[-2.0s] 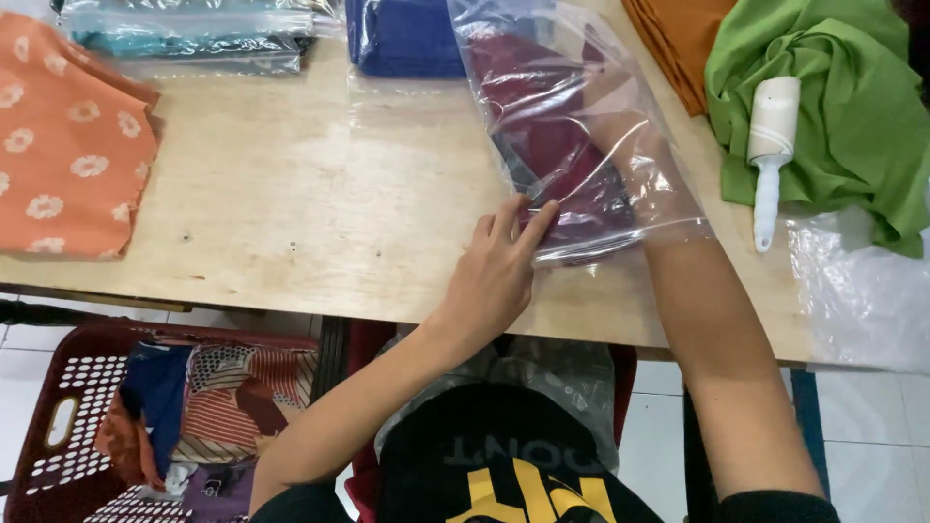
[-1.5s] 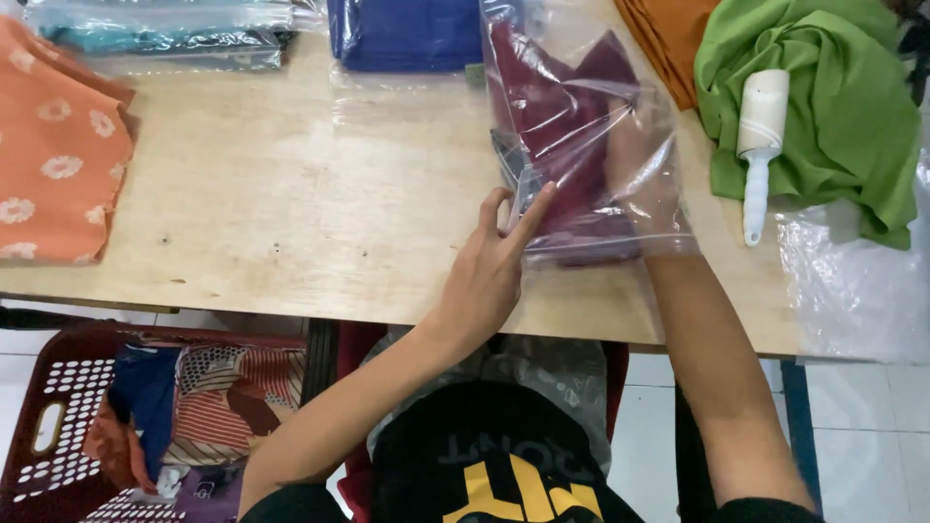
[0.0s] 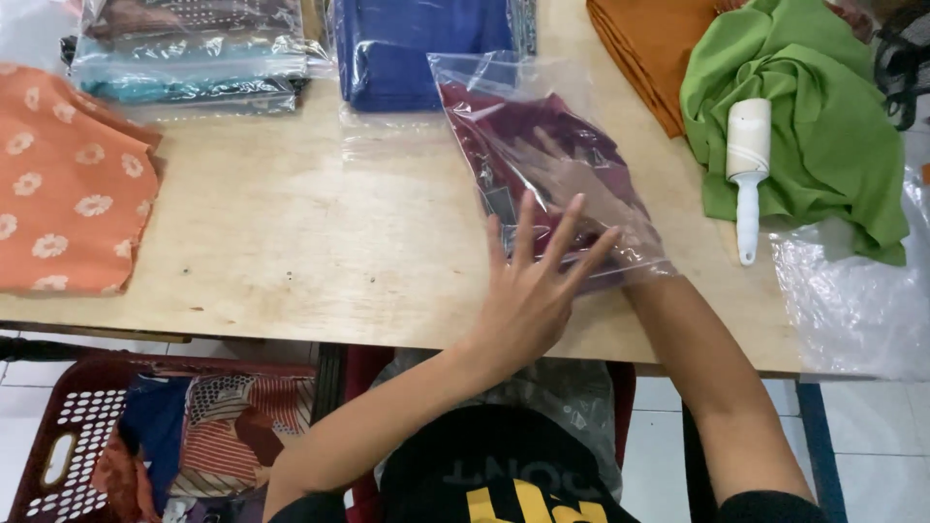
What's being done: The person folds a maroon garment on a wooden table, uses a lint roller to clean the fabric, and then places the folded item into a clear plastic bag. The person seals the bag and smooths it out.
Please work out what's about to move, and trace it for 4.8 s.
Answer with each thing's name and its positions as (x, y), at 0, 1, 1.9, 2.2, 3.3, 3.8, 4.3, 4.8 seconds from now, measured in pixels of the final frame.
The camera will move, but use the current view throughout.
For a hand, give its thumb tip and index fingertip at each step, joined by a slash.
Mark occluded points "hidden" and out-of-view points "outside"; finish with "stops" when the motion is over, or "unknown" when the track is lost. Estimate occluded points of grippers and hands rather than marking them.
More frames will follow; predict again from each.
clear plastic zip bag: (549, 171) (567, 185) (565, 188) (564, 195) (567, 199) (568, 200) (560, 202) (555, 219)
left hand: (558, 291)/(620, 233) (619, 295)/(667, 245) (612, 292)/(646, 251) (603, 298)/(633, 263) (604, 314)/(639, 282) (577, 284)/(573, 219) (500, 170)/(466, 117) (481, 154)/(444, 94)
right hand: (530, 204)/(502, 161) (530, 118)/(560, 85) (511, 191)/(539, 160) (513, 201)/(537, 165) (513, 246)/(515, 195) (503, 267)/(501, 208) (487, 304)/(501, 247) (514, 252)/(505, 192)

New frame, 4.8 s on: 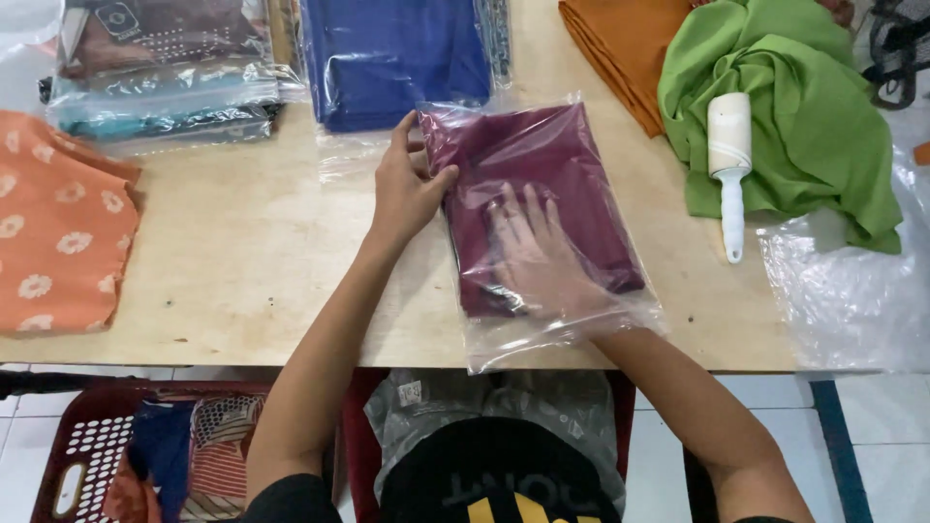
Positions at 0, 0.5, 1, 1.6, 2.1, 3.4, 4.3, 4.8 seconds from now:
folded maroon garment: (532, 205) (529, 197) (526, 195) (527, 195) (529, 193) (516, 201) stops
clear plastic zip bag: (536, 228) (533, 223) (534, 222) (534, 223) (535, 220) (520, 223) stops
left hand: (457, 168)/(416, 111) (457, 177)/(435, 120) (461, 176)/(440, 120) (460, 175)/(443, 124) (463, 168)/(422, 119) (446, 163)/(421, 121) (440, 168)/(422, 125) (432, 170)/(418, 125)
right hand: (498, 264)/(484, 204) (467, 177)/(466, 128) (481, 158)/(462, 111) (469, 167)/(452, 120) (464, 168)/(444, 134) (455, 239)/(450, 205) (433, 282)/(447, 222) (445, 257)/(458, 263)

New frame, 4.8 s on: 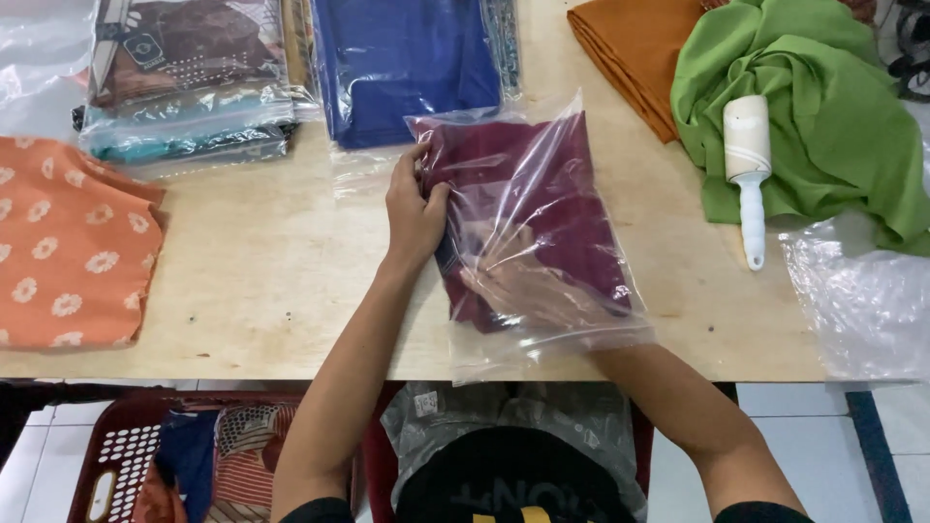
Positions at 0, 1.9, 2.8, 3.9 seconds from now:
folded maroon garment: (523, 221) (519, 199) (516, 194) (519, 202)
left hand: (443, 186)/(429, 143) (470, 189)/(434, 137) (474, 195)/(443, 145) (481, 192)/(446, 147)
right hand: (457, 272)/(471, 278) (465, 194)/(459, 151) (469, 166)/(462, 120) (464, 339)/(474, 293)

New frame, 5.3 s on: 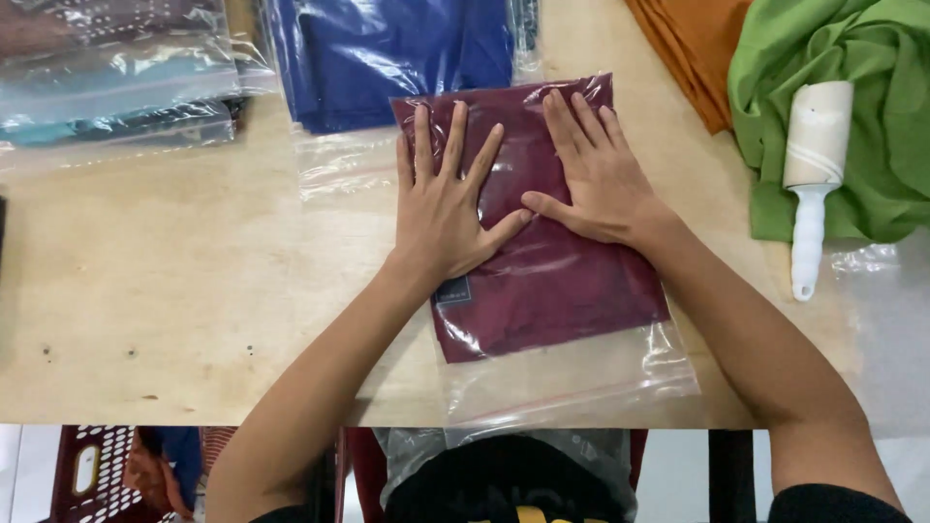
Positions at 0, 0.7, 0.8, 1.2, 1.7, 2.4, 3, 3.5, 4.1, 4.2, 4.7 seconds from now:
folded maroon garment: (529, 215) (535, 242) (538, 238) (532, 222) (540, 236) (541, 212) (549, 230) (550, 248) (546, 247) stops
clear plastic zip bag: (538, 250) (541, 277) (542, 273) (535, 259) (543, 270) (544, 247) (549, 263) (552, 284) (548, 275) stops
left hand: (532, 212)/(503, 125) (542, 246)/(525, 173) (553, 303)/(523, 211) (550, 353)/(532, 256) (573, 278)/(548, 160) (563, 221)/(529, 134) (574, 231)/(534, 135) (516, 466)/(527, 389) (458, 448)/(467, 440) (457, 450)/(465, 441) (451, 431)/(470, 433)
right hand: (524, 199)/(543, 102) (536, 235)/(540, 167) (540, 287)/(544, 200) (543, 336)/(536, 251) (618, 197)/(595, 134) (550, 181)/(534, 138) (536, 436)/(506, 371) (549, 472)/(535, 408) (508, 438)/(494, 418) (493, 436)/(478, 418) (497, 430)/(484, 423)

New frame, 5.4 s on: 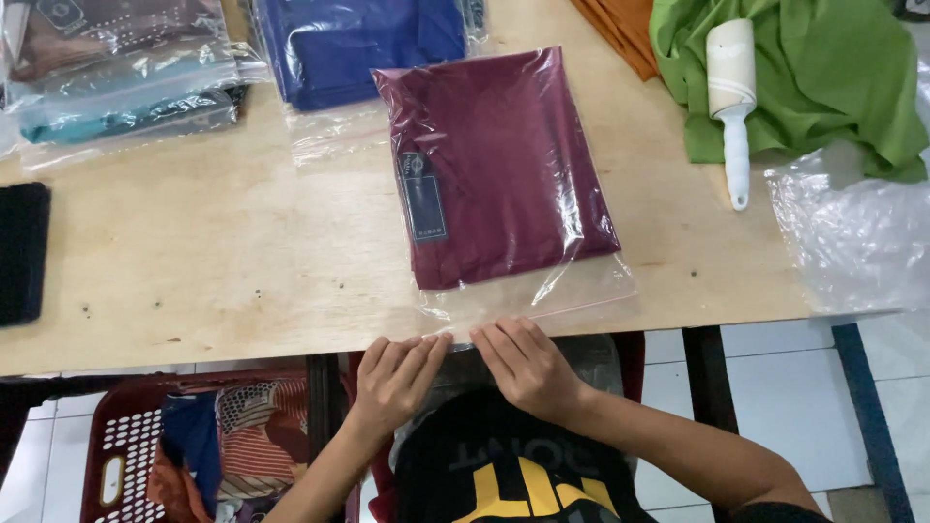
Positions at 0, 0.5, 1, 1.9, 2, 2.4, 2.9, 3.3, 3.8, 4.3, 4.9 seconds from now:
folded maroon garment: (497, 167) (500, 171) (499, 168) (500, 180) (499, 186) (499, 194) (498, 203) (493, 203) (490, 208) stops
clear plastic zip bag: (503, 195) (505, 197) (504, 193) (505, 207) (502, 214) (502, 224) (500, 232) (496, 229) (489, 232) (492, 233) (484, 234)
left hand: (432, 336)/(450, 332) (446, 344)/(461, 332) (486, 336)/(491, 324) (472, 336)/(479, 342) (471, 340)/(478, 345) (505, 346)/(501, 352) (490, 351)/(499, 351) (491, 344)/(494, 344) (525, 331)/(528, 342) (548, 336)/(548, 330) (574, 337)/(571, 360)
right hand: (482, 340)/(475, 331) (510, 341)/(504, 326) (510, 342)/(503, 326) (515, 346)/(522, 333) (524, 345)/(522, 338) (527, 346)/(520, 343) (553, 344)/(541, 344) (575, 339)/(564, 336) (581, 338)/(588, 332) (608, 333)/(607, 331) (603, 344)/(600, 340)

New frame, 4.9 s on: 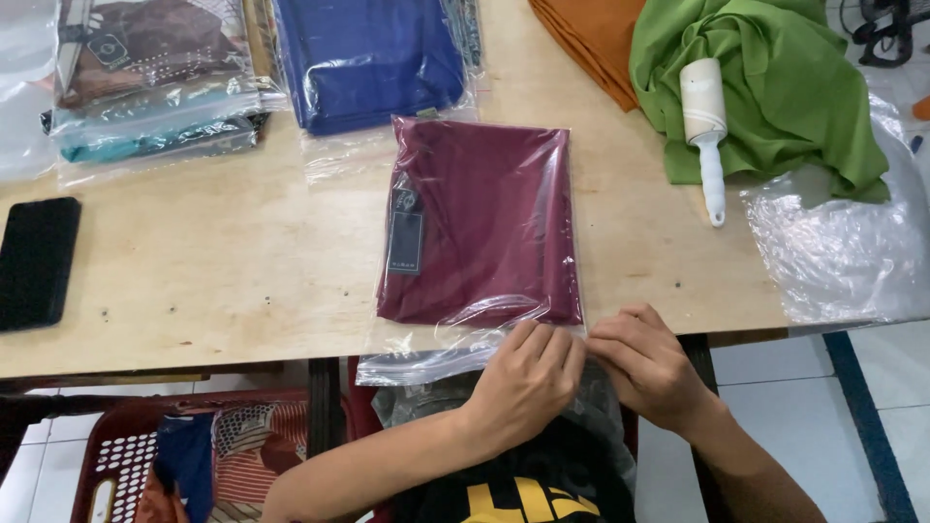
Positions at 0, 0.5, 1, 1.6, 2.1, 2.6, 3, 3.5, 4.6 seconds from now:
folded maroon garment: (481, 224) (485, 225) (485, 229) (498, 229) (499, 232) (506, 230) (510, 231) (503, 236) (501, 232)
clear plastic zip bag: (480, 245) (483, 247) (483, 250) (497, 245) (499, 250) (506, 246) (510, 244) (508, 267) (504, 265)
left hand: (564, 340)/(561, 363) (541, 340)/(541, 366) (518, 342)/(512, 363) (480, 345)/(478, 337) (465, 356)/(461, 352) (427, 354)/(431, 359) (409, 354)/(411, 355) (455, 431)/(428, 385) (453, 174)/(434, 130)
right hand: (592, 348)/(589, 345) (589, 350)/(587, 351) (582, 352)/(583, 352) (602, 340)/(603, 341) (607, 338)/(606, 342) (619, 328)/(620, 334) (636, 315)/(635, 326) (619, 392)/(615, 369) (535, 161)/(554, 118)

